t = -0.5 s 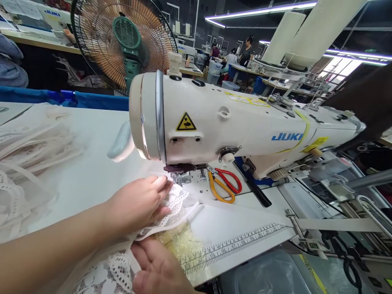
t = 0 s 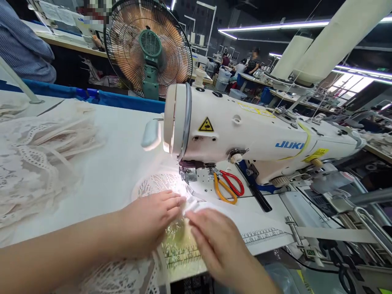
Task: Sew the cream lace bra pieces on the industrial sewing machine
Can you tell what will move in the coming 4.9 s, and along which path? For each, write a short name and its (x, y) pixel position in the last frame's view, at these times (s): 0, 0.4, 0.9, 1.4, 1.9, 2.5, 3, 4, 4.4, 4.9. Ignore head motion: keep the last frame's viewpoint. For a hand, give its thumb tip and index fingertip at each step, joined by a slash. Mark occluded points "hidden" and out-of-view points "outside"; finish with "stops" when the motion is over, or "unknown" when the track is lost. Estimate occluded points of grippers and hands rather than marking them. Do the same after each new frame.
cream lace bra: (144, 245) (134, 241) (133, 224) (132, 212) (134, 201) (143, 201) (153, 212) (154, 211) (156, 210) (153, 216)
left hand: (166, 229)/(182, 219) (168, 213)/(184, 218) (167, 200)/(181, 203) (169, 181)/(176, 185) (170, 169)/(176, 171) (162, 180)/(155, 185) (151, 198)/(169, 188) (152, 196)/(173, 184) (154, 191)/(174, 180) (154, 196)/(172, 186)
right hand: (193, 234)/(178, 224) (204, 220)/(189, 213) (196, 215)/(183, 200) (199, 220)/(182, 189) (198, 223)/(182, 190) (134, 265)/(143, 218) (180, 215)/(175, 208) (177, 214)/(178, 196) (178, 211)/(179, 191) (174, 222)/(175, 182)

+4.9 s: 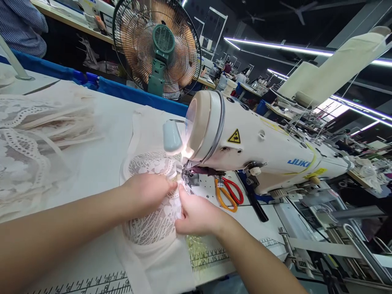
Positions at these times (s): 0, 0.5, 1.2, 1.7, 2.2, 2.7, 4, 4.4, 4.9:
cream lace bra: (154, 219) (159, 213) (156, 217) (157, 219) (160, 217) (162, 215) (168, 194) (168, 183) (169, 174)
left hand: (156, 198)/(174, 188) (157, 192)/(172, 189) (168, 199)/(172, 202) (176, 204)/(180, 195) (177, 199)/(183, 189) (177, 198)/(182, 188) (162, 207)/(171, 171) (163, 191)/(169, 163) (169, 179)/(174, 159)
right hand: (179, 227)/(178, 184) (186, 214)/(180, 190) (183, 217)/(179, 198) (183, 218)/(179, 199) (185, 213)/(181, 196) (187, 208)/(182, 194) (197, 220)/(184, 198) (196, 224)/(182, 185) (197, 232)/(184, 192)

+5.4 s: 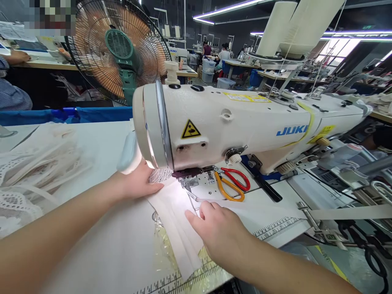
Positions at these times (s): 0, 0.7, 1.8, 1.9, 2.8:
cream lace bra: (164, 181) (163, 184) (167, 184) (167, 184) (161, 171)
left hand: (162, 180)/(163, 168) (184, 251)/(189, 231) (173, 222)/(179, 221) (175, 220)/(178, 220) (169, 189)/(168, 196)
right hand: (211, 242)/(191, 224) (219, 245)/(200, 239) (206, 225)/(189, 209) (206, 225)/(188, 206) (202, 236)/(181, 192)

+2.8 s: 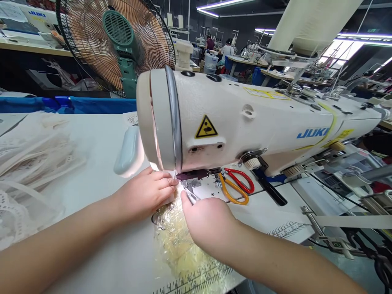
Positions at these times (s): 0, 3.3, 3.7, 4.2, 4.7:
cream lace bra: (162, 170) hidden hidden outside outside

